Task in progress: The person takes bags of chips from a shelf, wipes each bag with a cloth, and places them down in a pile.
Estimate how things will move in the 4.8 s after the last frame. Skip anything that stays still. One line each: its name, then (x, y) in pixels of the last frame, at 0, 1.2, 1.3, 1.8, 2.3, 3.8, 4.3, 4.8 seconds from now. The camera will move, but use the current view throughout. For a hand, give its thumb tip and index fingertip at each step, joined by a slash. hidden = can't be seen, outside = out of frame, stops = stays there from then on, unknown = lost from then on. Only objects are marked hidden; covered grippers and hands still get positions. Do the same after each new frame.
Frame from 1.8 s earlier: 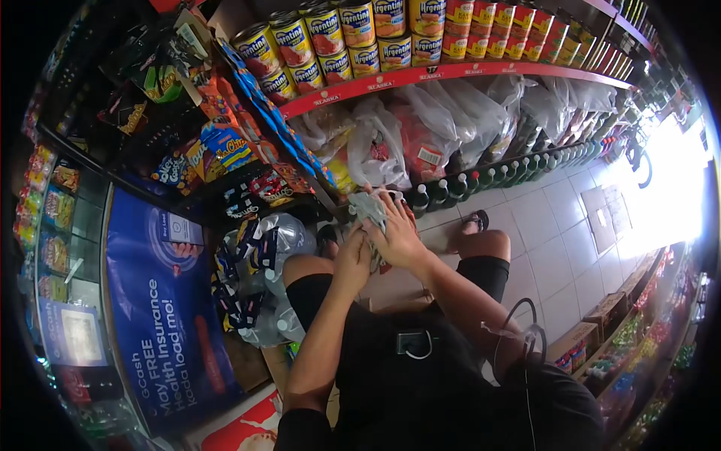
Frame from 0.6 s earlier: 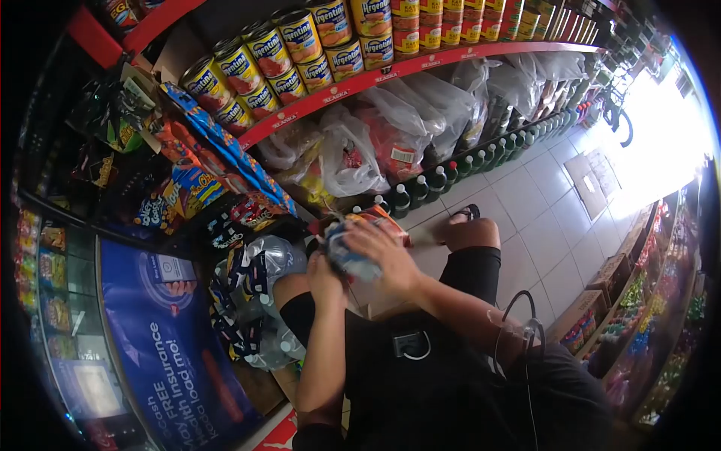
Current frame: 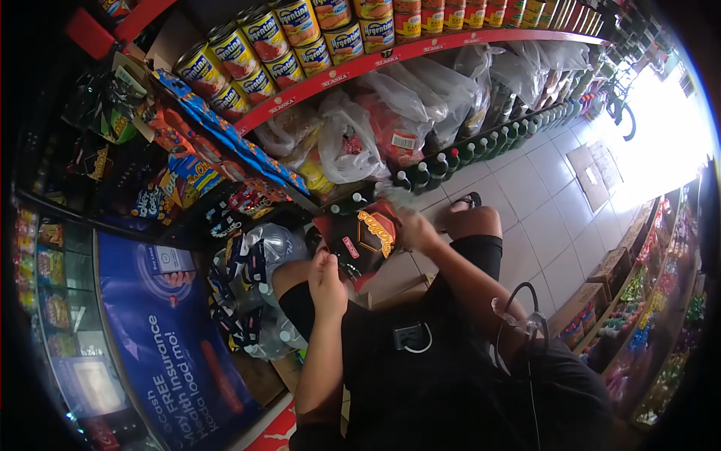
grey-blue wiping cloth: (399, 203) (414, 248) (409, 230) (382, 218) (396, 207) (412, 220) stops
black and red Piattos chip bag: (360, 239) (384, 246) (364, 250) (367, 247) (360, 241) (247, 321) (254, 320) (254, 320)
left hand: (333, 257)/(340, 253) (364, 269)/(358, 241) (349, 260)/(342, 242) (344, 242)/(355, 232) (329, 246)/(340, 233) (267, 317)/(231, 322) (90, 207)/(69, 202) (76, 176)/(72, 171)
right hand: (396, 214)/(394, 200) (408, 256)/(406, 235) (411, 246)/(413, 231) (383, 238)/(375, 211) (388, 236)/(384, 204) (425, 205)/(406, 204) stops

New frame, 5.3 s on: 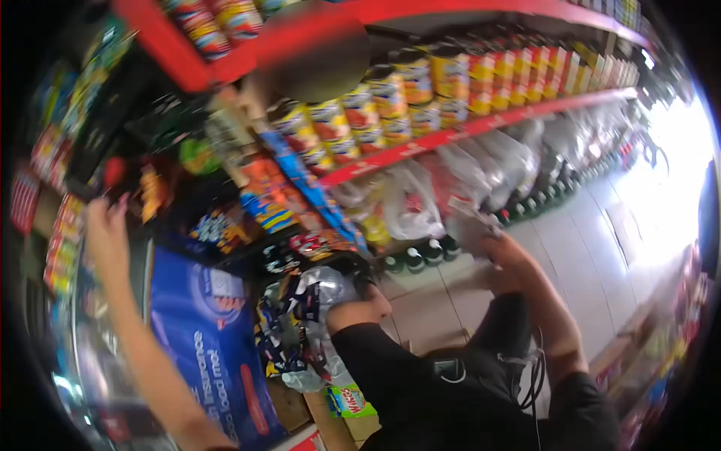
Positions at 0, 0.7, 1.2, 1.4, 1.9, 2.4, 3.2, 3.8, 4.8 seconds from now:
grey-blue wiping cloth: (469, 229) (466, 245) (464, 255) (434, 280) (415, 278) (410, 279) (448, 256) (454, 274) (454, 267)
black and red Piattos chip bag: (141, 189) (278, 309) (403, 276) (415, 285) (429, 295) (428, 297) (423, 305) (416, 287) (438, 297)
left hand: (118, 207)/(110, 204) (259, 289)/(261, 290) (377, 277)/(385, 275) (405, 281)/(412, 275) (411, 298)/(418, 285) (405, 299)/(415, 297) (397, 303)/(405, 301) (391, 296)/(397, 282) (408, 321)/(409, 313)
right hand: (477, 246)/(472, 241) (477, 333)/(452, 324) (464, 268)/(459, 263) (437, 302)/(432, 269) (420, 294)/(408, 266) (415, 297)/(405, 269) (447, 266)/(445, 262) (449, 297)/(450, 269) (476, 268)/(451, 272)

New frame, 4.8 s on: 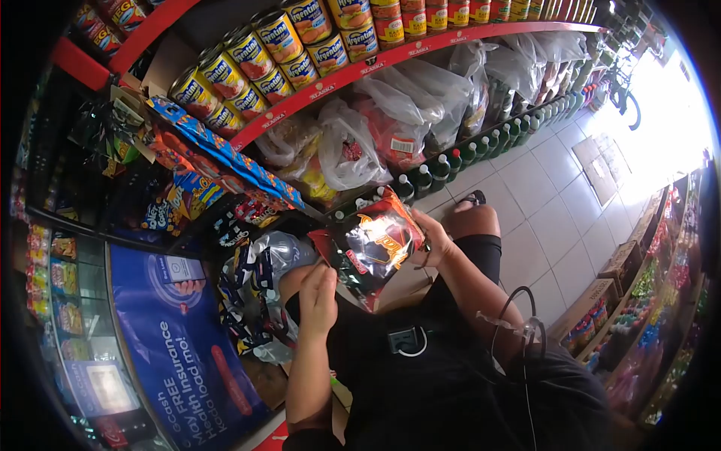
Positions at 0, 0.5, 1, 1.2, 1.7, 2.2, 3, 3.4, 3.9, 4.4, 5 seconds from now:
grey-blue wiping cloth: (388, 210) (388, 206) (348, 226) (350, 222) (415, 215) (415, 220) (420, 226) (417, 225) stops
black and red Piattos chip bag: (370, 245) (378, 246) (353, 255) (346, 250) (345, 247) (162, 322) (246, 304) stops
left hand: (331, 274)/(333, 265) (352, 278)/(354, 238) (323, 249)/(340, 232) (316, 250)/(331, 232) (287, 270)/(302, 250) (161, 359)/(156, 345) (272, 259)/(261, 250) (267, 262)/(263, 256) (271, 260)/(267, 254) stops
right hand: (413, 209)/(386, 215) (407, 204)/(390, 212) (366, 245)/(356, 217) (361, 247)/(350, 216) (428, 207)/(414, 205) (431, 207)/(412, 205) (433, 210)/(414, 208) (429, 208)/(410, 207) stops

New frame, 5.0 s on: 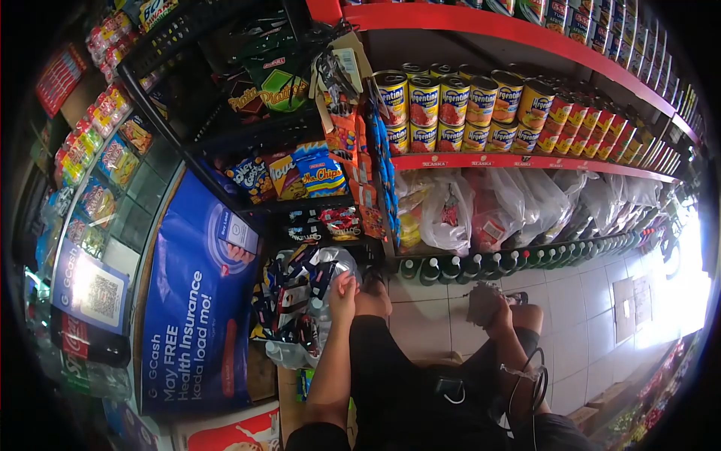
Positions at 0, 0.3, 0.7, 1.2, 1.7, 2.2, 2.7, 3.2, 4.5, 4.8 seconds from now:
grey-blue wiping cloth: (483, 306) (485, 307) (481, 308) (479, 307) (452, 308) (482, 304) (444, 293) (442, 301) (470, 269) (454, 293)
black and red Piattos chip bag: (243, 98) (243, 98) (243, 94) (231, 103) (395, 281) (437, 297) (442, 278) (433, 273) (438, 314) (425, 307)
left hand: (352, 279)/(348, 272) (330, 254)/(326, 246) (234, 80)/(221, 53) (217, 113)/(205, 99) (358, 283)/(359, 275) (416, 287)/(426, 289) (425, 294)/(431, 280) (433, 303)/(437, 286) (425, 318)/(427, 315) (417, 302)/(422, 303)
right hand: (500, 295)/(483, 288) (501, 295)/(483, 287) (493, 294)/(478, 289) (491, 297)/(477, 291) (473, 293)/(454, 291) (488, 300)/(475, 297) (446, 319)/(444, 284) (447, 324)/(437, 293) (465, 281)/(466, 267) (454, 309)/(457, 279)

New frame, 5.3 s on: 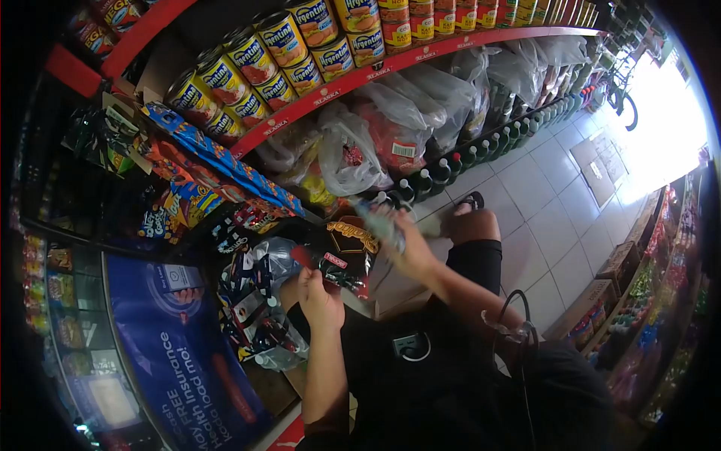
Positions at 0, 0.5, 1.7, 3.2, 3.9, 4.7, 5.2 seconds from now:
grey-blue wiping cloth: (381, 224) (418, 245) (364, 237) (473, 200) (471, 201) (476, 201) (472, 206)
black and red Piattos chip bag: (341, 253) (364, 249) (342, 263) (216, 309) stops
left hand: (318, 269)/(318, 256) (330, 282)/(318, 260) (316, 268)/(329, 255) (294, 267)/(277, 262) (298, 271)/(290, 267) stops
right hand: (383, 244)/(379, 219) (412, 213)/(390, 219) (376, 259)/(363, 231) (493, 196)/(475, 187) (491, 196)/(470, 187) (501, 196)/(476, 189) (497, 197)/(471, 186)

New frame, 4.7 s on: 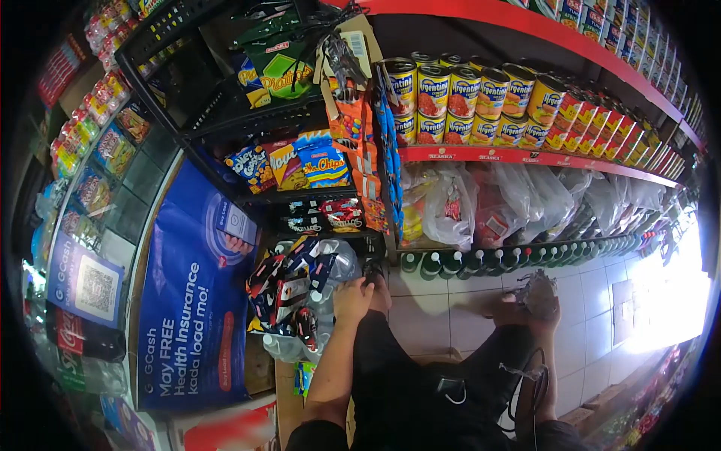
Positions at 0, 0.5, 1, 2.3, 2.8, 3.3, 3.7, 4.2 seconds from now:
left hand: (371, 286)/(362, 279) (371, 286)/(362, 280) (371, 286)/(363, 279) (370, 286)/(362, 279) (371, 286)/(364, 280) (347, 277)/(346, 279) (341, 306)/(362, 307) (342, 303)/(365, 306)

